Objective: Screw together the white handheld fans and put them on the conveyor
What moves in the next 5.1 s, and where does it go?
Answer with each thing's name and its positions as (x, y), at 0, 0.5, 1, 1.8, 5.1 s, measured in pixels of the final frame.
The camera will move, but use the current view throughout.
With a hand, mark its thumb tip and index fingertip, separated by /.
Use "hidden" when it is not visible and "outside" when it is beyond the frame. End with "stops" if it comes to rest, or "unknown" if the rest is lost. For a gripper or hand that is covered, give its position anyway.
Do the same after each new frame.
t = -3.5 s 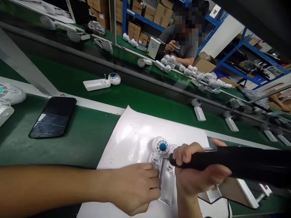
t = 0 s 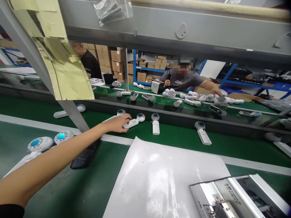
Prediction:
black electric screwdriver: hidden outside outside (194, 177) outside
white handheld fan: (134, 122) (128, 122) (128, 122) (128, 122) hidden
white handheld fan: (156, 124) (153, 124) (176, 195) (171, 190) (156, 133)
white handheld fan: (203, 133) (203, 133) (203, 133) (203, 133) (172, 186)
left hand: (129, 129)/(128, 126) (162, 134)/(160, 132) outside outside outside

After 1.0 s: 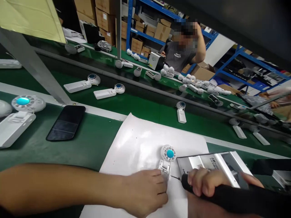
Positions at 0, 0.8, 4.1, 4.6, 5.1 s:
black electric screwdriver: (236, 197) (193, 153) (235, 196) (200, 154) (240, 192)
white handheld fan: (165, 165) (161, 161) (156, 109) stops
white handheld fan: (181, 112) (181, 112) (162, 158) (162, 162) (164, 163)
left hand: (163, 208)/(159, 200) (160, 209)/(159, 202) (158, 197)/(159, 193) (160, 209)/(160, 204) (158, 208)/(157, 204)
right hand: outside/(238, 170) (182, 155)/(183, 145) (267, 217)/(219, 175) (195, 162)/(188, 146) (260, 216)/(224, 172)

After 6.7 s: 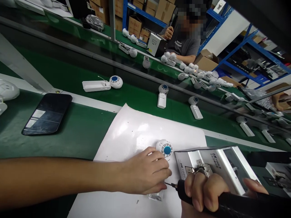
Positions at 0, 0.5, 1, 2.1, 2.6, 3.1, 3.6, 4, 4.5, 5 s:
black electric screwdriver: (234, 203) (231, 205) (228, 207) (222, 172) (247, 193) outside (266, 206) (221, 171) (203, 160) (202, 160)
white handheld fan: (162, 161) (163, 163) (163, 160) (160, 160) (142, 90) (111, 84) stops
white handheld fan: (195, 108) (195, 108) (195, 108) (195, 108) (195, 108) (162, 90) (162, 142) (158, 162) (156, 161) (153, 175)
left hand: (168, 186)/(169, 174) (170, 189)/(160, 181) (167, 208)/(162, 181) (153, 180)/(144, 183) (135, 101)/(136, 96) (161, 107)/(162, 101) (158, 172)/(156, 172) (160, 214)/(154, 202) (155, 211)/(153, 205) (152, 171)/(150, 156)

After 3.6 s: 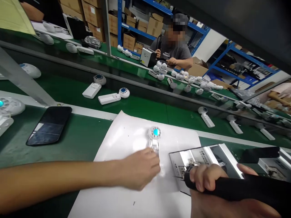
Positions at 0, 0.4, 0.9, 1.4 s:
black electric screwdriver: (236, 188) (197, 160) (183, 154) (189, 157)
white handheld fan: (155, 144) (154, 164) (152, 163) (146, 173)
left hand: (154, 174)/(152, 174) (157, 215)/(152, 204) (153, 212)/(151, 207) (148, 173)/(146, 159)
right hand: outside/(244, 170) (200, 174)/(187, 145) (173, 162)/(171, 145) (176, 152)/(182, 148)

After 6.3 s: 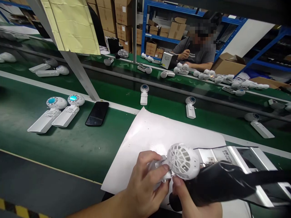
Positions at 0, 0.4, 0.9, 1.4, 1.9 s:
black electric screwdriver: (214, 185) (219, 189) (230, 177) (200, 157) (189, 145)
white handheld fan: (173, 165) (177, 168) (178, 163) (168, 155) (158, 153)
left hand: (161, 176)/(169, 170) (161, 177)/(171, 174) (170, 175)/(183, 155) (166, 157)/(172, 153) (158, 150)/(165, 151)
right hand: (176, 175)/(185, 172) (192, 184)/(197, 165) (196, 169)/(208, 154) (180, 152)/(183, 140) (171, 138)/(178, 137)

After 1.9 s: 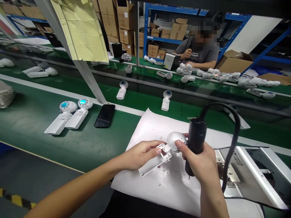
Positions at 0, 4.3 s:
black electric screwdriver: (195, 145) (214, 150)
white handheld fan: (166, 101) (167, 136)
left hand: (164, 150)/(171, 151) (175, 173)/(174, 168)
right hand: (176, 138)/(183, 137) (225, 148)/(217, 156)

